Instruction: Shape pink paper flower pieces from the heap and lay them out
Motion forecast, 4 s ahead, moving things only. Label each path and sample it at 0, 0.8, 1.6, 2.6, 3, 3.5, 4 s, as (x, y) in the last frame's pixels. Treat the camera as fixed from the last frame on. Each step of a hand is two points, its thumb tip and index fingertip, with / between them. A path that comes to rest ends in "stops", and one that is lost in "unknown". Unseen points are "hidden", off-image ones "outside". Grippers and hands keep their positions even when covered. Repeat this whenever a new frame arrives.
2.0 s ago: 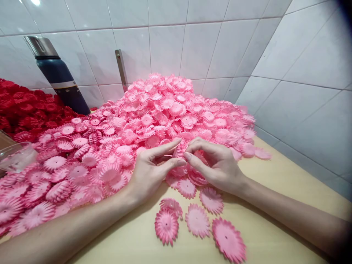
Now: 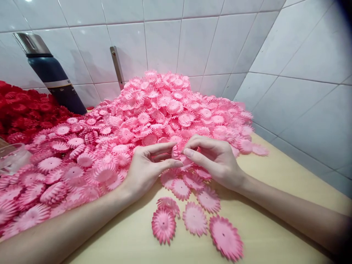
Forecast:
stack of pink paper flower pieces: (178, 152) (179, 153) (179, 155) (177, 152) (180, 158) (180, 159) (175, 149)
left hand: (184, 166)/(179, 143) (185, 169)/(182, 146) (185, 168)/(182, 147) (186, 163)/(181, 146) (186, 170)/(185, 150) (186, 168)/(188, 154) (182, 154)/(170, 143)

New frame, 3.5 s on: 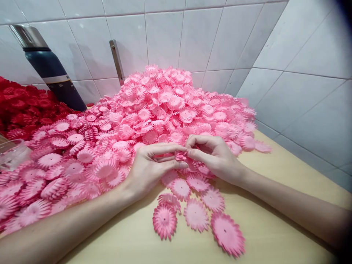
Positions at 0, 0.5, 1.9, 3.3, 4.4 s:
stack of pink paper flower pieces: (181, 155) (176, 145) (179, 143) (176, 139) (180, 148)
left hand: (188, 164)/(189, 150) (183, 151)/(171, 139) (188, 156)/(178, 139) (184, 148)/(173, 135) (185, 162)/(182, 141)
right hand: (185, 151)/(189, 157) (188, 145)/(190, 149) (182, 150)/(199, 151) (183, 146)/(187, 137) (187, 152)/(183, 157)

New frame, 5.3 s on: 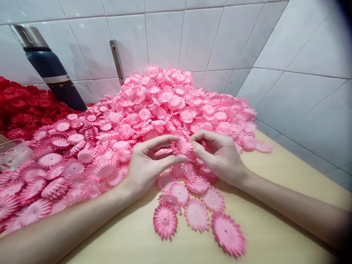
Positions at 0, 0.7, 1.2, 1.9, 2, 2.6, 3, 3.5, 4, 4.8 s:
left hand: (186, 164)/(182, 140) (186, 164)/(183, 140) (187, 166)/(186, 142) (187, 164)/(184, 142) (187, 164)/(184, 142) (188, 163)/(186, 143) (187, 163)/(184, 143) (185, 160)/(184, 141) (184, 154)/(181, 141) (175, 151)/(181, 153)
right hand: (192, 145)/(192, 149) (187, 152)/(182, 155) (186, 150)/(184, 155) (184, 155)/(182, 158) (184, 153)/(180, 156) (188, 147)/(186, 147) (183, 152)/(183, 155) (182, 153)/(180, 143) (184, 150)/(182, 142) (181, 154)/(192, 143)

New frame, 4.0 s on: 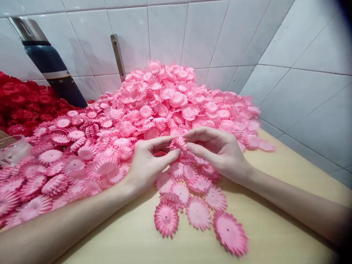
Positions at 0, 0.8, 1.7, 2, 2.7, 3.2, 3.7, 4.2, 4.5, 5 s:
left hand: (186, 151)/(183, 138) (177, 148)/(183, 150) (180, 144)/(177, 149) (167, 137)/(165, 142) (183, 149)/(182, 148) (176, 141)/(174, 149) (181, 147)/(181, 150) (180, 148)/(182, 151) (179, 147)/(181, 152) (172, 139)/(172, 145)
right hand: (185, 148)/(184, 139) (182, 152)/(194, 140) (185, 149)/(186, 141) (186, 145)/(191, 138) (185, 148)/(189, 138) (187, 142)/(191, 136) (184, 154)/(187, 141) (183, 155)/(185, 142) (184, 155)/(185, 141) (193, 143)/(197, 136)

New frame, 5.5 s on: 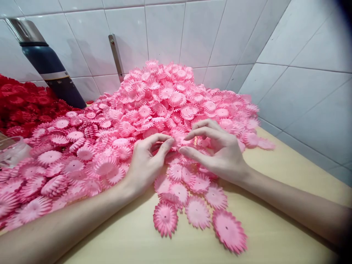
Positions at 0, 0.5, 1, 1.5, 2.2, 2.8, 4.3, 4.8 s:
left hand: (176, 141)/(178, 145) (182, 148)/(186, 144) (181, 141)/(176, 134) (185, 150)/(179, 134) (186, 153)/(184, 139) (185, 152)/(181, 136) (187, 162)/(181, 137) (188, 162)/(182, 134)
right hand: (181, 148)/(186, 141) (195, 129)/(197, 131) (180, 152)/(180, 143) (184, 151)/(179, 150) (189, 142)/(188, 144) (184, 148)/(185, 150) (187, 154)/(183, 156) (188, 146)/(187, 152)

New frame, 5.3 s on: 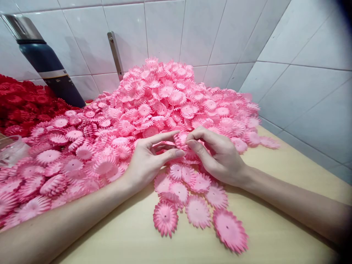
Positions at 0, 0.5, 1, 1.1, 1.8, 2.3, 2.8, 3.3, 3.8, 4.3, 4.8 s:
left hand: (187, 153)/(183, 133) (182, 143)/(181, 135) (178, 148)/(180, 138) (180, 148)/(182, 140) (183, 147)/(182, 149) (177, 145)/(179, 151) (181, 146)/(180, 151) (178, 145)/(180, 151) (178, 143)/(178, 148) (182, 146)/(185, 143) (183, 151)/(186, 145)
right hand: (190, 142)/(187, 147) (191, 138)/(187, 141) (188, 146)/(191, 136) (188, 148)/(191, 135) (182, 154)/(195, 142) (182, 150)/(188, 144) (183, 149)/(190, 141) (183, 147)/(189, 141) (199, 128)/(206, 127) (180, 155)/(181, 140) (186, 140)/(188, 140)

